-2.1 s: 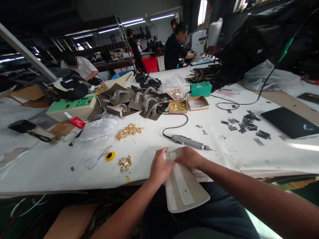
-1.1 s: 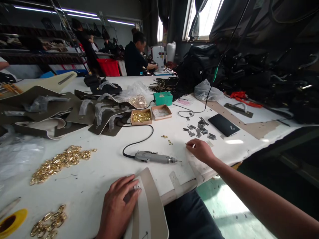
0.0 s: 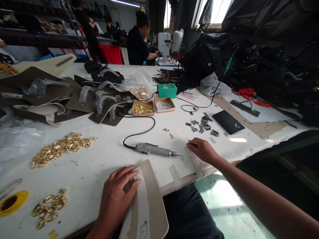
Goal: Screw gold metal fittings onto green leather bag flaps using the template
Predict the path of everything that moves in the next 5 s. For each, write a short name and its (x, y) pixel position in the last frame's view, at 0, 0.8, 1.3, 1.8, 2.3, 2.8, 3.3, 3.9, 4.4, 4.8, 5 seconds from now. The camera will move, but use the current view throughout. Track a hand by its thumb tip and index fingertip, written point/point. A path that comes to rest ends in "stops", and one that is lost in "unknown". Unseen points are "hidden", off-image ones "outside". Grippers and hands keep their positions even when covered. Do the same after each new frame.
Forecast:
right hand: (190, 145)/(188, 147) (189, 150)/(188, 151) (188, 147)/(188, 150) (188, 148)/(187, 149) (188, 147)/(187, 149) (188, 147)/(187, 149) (183, 143)/(183, 142) (179, 134)/(179, 136) (174, 137)/(173, 139) (176, 135)/(174, 135) (173, 135)/(172, 136)

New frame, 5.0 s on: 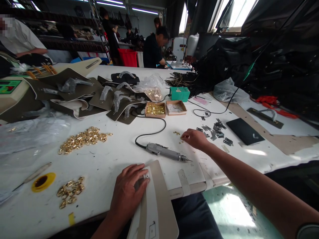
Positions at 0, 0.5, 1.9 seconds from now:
green leather bag flap with beige backing: (155, 202) (155, 203) (153, 181)

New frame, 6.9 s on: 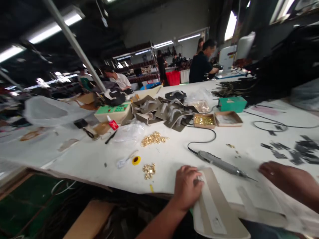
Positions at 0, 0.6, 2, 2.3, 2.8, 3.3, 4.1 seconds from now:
green leather bag flap with beige backing: (213, 207) (219, 215) (219, 209) (210, 183) (218, 210) (221, 217) (219, 218)
gray corded electric screwdriver: (222, 165) (222, 165) (222, 165) (221, 163) (224, 148) (216, 153) (213, 157)
left hand: (204, 186)/(205, 178) (204, 183)/(205, 176) (203, 182)/(205, 176) (198, 183)/(201, 176) (204, 183)/(206, 177) stops

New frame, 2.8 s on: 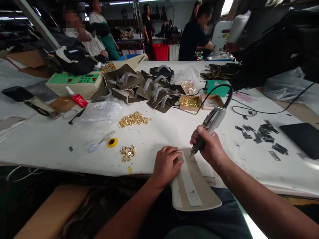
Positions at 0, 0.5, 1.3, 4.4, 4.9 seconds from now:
green leather bag flap with beige backing: (191, 183) (193, 188) (192, 189) hidden (207, 206)
gray corded electric screwdriver: (207, 129) (199, 134) (195, 138) (201, 141) (201, 141)
right hand: (200, 129)/(200, 135) (183, 139)/(190, 147) (177, 146)/(183, 149) unknown

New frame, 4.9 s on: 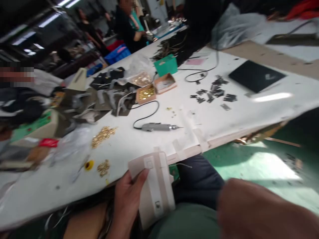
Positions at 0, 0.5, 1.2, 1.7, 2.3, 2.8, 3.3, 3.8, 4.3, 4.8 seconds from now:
green leather bag flap with beige backing: (154, 190) (124, 222) (106, 223) (95, 227) (114, 229) (129, 224) (131, 222) (127, 222) (124, 209) (133, 189)
gold metal fitting: hidden hidden (98, 169) (95, 168) (115, 215) (128, 211) (133, 212) (130, 211) hidden hidden
left hand: (146, 173)/(142, 168) (112, 199)/(120, 185) (96, 211)/(108, 202) (98, 231)/(92, 225) (114, 223)/(115, 220) (129, 217)/(129, 217) (131, 219)/(131, 215) (132, 218)/(128, 217) (131, 185)/(132, 177) (131, 171)/(135, 162)

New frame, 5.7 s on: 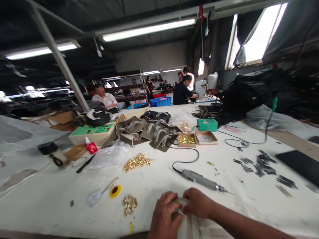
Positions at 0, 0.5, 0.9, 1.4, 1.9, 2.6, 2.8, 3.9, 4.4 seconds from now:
green leather bag flap with beige backing: (186, 224) (188, 232) (189, 230) (189, 231) (190, 235) (189, 237) (189, 236) hidden hidden
left hand: (179, 219)/(182, 209) (181, 209)/(181, 204) stops
right hand: (186, 213)/(185, 208) (199, 199)/(196, 191) (255, 188)/(253, 189) (253, 190)/(253, 191) (251, 189)/(250, 190) (248, 190)/(248, 191) (250, 192)/(249, 193) (224, 168)/(222, 168) (226, 170)/(224, 171)

